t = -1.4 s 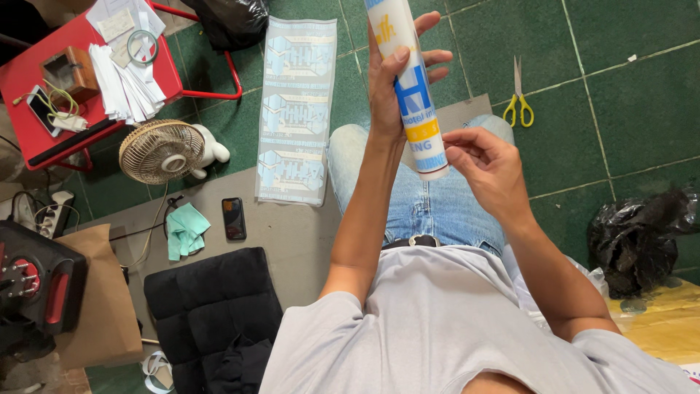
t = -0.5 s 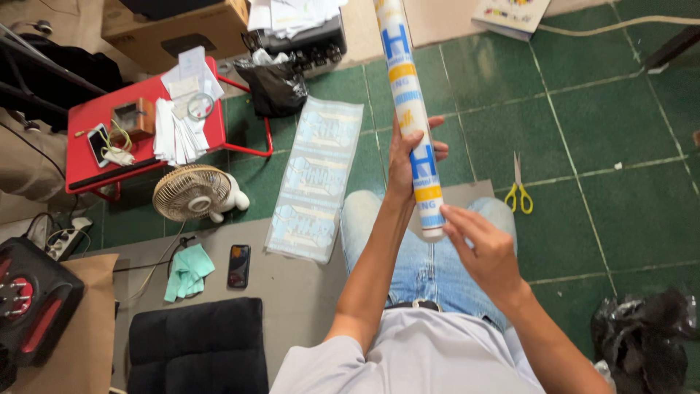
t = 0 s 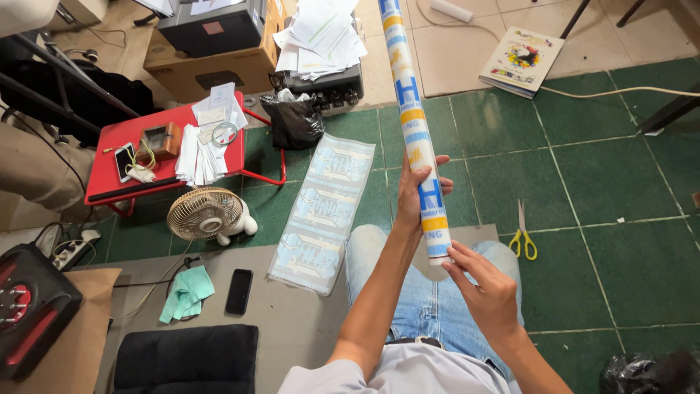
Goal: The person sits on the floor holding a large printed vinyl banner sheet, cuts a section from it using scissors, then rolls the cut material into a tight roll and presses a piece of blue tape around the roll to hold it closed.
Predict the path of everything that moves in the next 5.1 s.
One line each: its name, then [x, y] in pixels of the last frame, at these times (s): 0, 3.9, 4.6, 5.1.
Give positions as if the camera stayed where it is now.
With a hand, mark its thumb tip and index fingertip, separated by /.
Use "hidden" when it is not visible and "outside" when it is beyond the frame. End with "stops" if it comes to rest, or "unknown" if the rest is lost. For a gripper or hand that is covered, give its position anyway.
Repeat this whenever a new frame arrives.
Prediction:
white vinyl roll with blue and yellow print: [412, 118] [404, 192] [416, 184] [428, 201]
small blue square piece: hidden hidden [390, 185] [408, 223]
left hand: [426, 169]/[420, 141] [404, 223]/[407, 205] [414, 224]/[417, 205] [423, 223]/[435, 218]

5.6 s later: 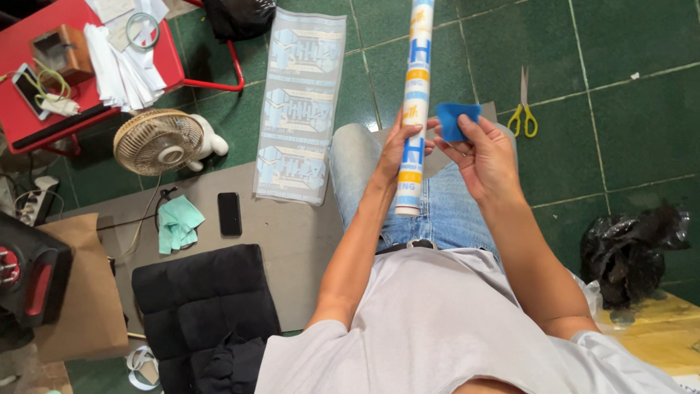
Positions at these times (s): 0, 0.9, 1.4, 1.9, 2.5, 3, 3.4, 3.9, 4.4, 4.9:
white vinyl roll with blue and yellow print: [416, 98] [414, 101] [415, 99] [415, 99] [417, 62] [418, 56] [411, 41] outside outside outside
small blue square piece: [456, 120] [450, 125] [447, 118] [441, 119] [428, 115] [323, 70] [222, 25] outside outside outside
left hand: [417, 126]/[413, 99] [416, 127]/[411, 101] [415, 127]/[411, 100] [416, 128]/[411, 100] [418, 111]/[417, 83] [419, 106]/[426, 89] [415, 102]/[412, 74] [407, 103]/[406, 71] [395, 107]/[394, 72] [397, 109]/[395, 73]
right hand: [467, 119]/[455, 114] [448, 128]/[441, 122] [452, 121]/[440, 119] [457, 114]/[438, 115] [427, 103]/[422, 127] [334, 74]/[322, 74] [237, 23]/[232, 16] outside outside outside

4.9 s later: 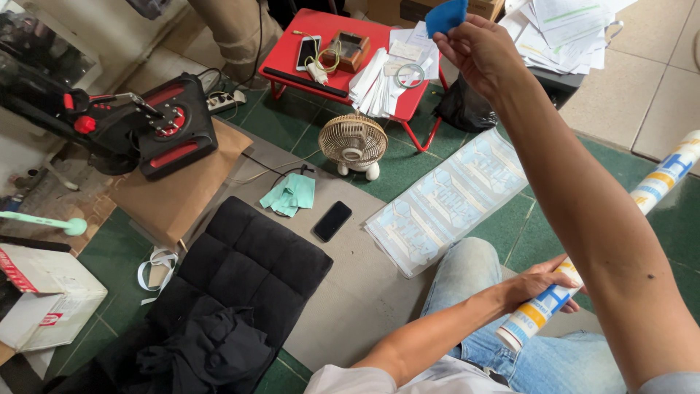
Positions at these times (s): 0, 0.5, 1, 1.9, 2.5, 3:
small blue square piece: [445, 16] [444, 21] [445, 26] [458, 29] [466, 28] [465, 29]
right hand: [453, 30]/[448, 15] [452, 21]/[450, 23] [457, 23]/[452, 27] [460, 42]/[468, 5] [464, 27]/[470, 4] [463, 33]/[468, 9]

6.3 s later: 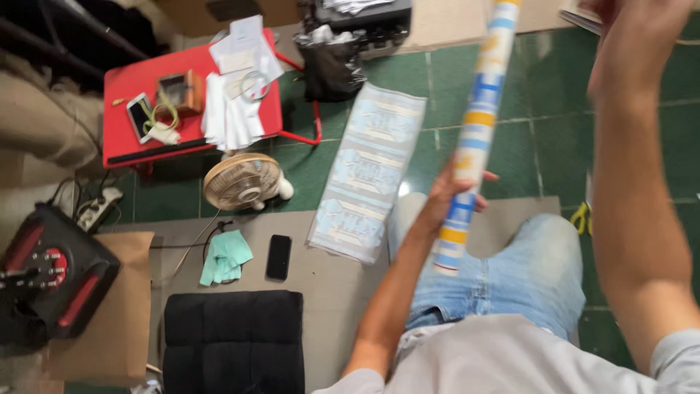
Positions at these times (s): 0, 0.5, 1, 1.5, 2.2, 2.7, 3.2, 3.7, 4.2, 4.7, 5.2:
white vinyl roll with blue and yellow print: [477, 134] [514, 178] [528, 177] [569, 137] [561, 154] [540, 171] [537, 199] [536, 168] [537, 191] [541, 208] [537, 213]
left hand: [468, 183]/[470, 148] [492, 247]/[493, 202] [499, 264]/[497, 215] [545, 132]/[554, 106] [556, 125]/[566, 99] [537, 155]/[543, 133] [531, 177]/[545, 171] [526, 176]/[525, 162] [537, 187]/[530, 171] [545, 198]/[537, 181] [543, 199]/[538, 185]
right hand: outside [538, 151]/[544, 111] [554, 146]/[548, 126] [592, 128]/[614, 81] [580, 130]/[612, 100] [566, 160]/[571, 146] [561, 180]/[576, 171] [549, 176]/[553, 167] [558, 188]/[562, 179] [561, 199]/[571, 192] [559, 202]/[565, 192]

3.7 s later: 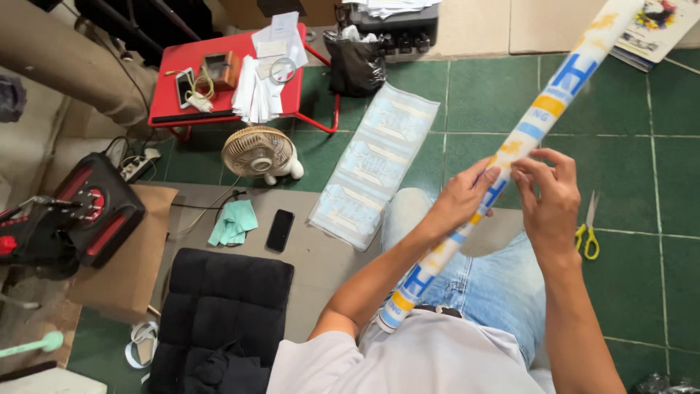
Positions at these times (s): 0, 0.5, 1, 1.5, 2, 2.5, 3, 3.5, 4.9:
white vinyl roll with blue and yellow print: [505, 162] [503, 184] [503, 199] [500, 204] [498, 204] [499, 206] [501, 205] [500, 208] [495, 221]
left hand: [494, 168]/[501, 158] [502, 179]/[504, 167] [505, 188]/[507, 176] [504, 190]/[509, 180] [502, 192]/[507, 182] [503, 195]/[507, 187] [504, 195]/[508, 187] [505, 199]/[501, 186] [501, 208]/[498, 198]
right hand: [514, 170]/[517, 160] [521, 182]/[524, 173] [524, 193]/[531, 185] [521, 195]/[526, 185] [517, 197]/[520, 189] [517, 201]/[526, 188] [519, 201]/[525, 193] [522, 201]/[525, 192] [516, 211]/[523, 205]

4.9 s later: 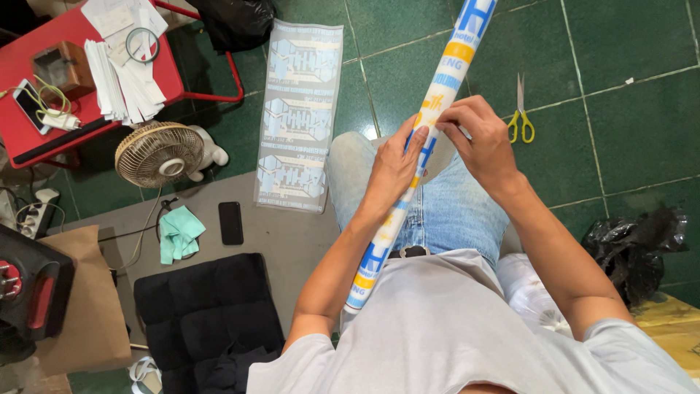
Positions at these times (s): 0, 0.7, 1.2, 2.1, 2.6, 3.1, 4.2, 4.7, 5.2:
white vinyl roll with blue and yellow print: [423, 142] [423, 140] [425, 141] [423, 133] [428, 129] [430, 126] [430, 127] [429, 130] [413, 131]
left hand: [425, 127]/[421, 115] [426, 130]/[418, 115] [427, 132]/[420, 117] [428, 132]/[419, 105] [433, 131]/[423, 101] [433, 130]/[425, 102] [431, 123]/[425, 99] [430, 125]/[426, 100] [409, 106]/[414, 86]
right hand: [440, 125]/[445, 116] [441, 122]/[445, 116] [441, 123]/[447, 114] [445, 121]/[451, 117] [445, 118]/[455, 117] [445, 120]/[456, 116] [445, 120]/[457, 117] [447, 127]/[457, 123] [443, 139]/[450, 132]

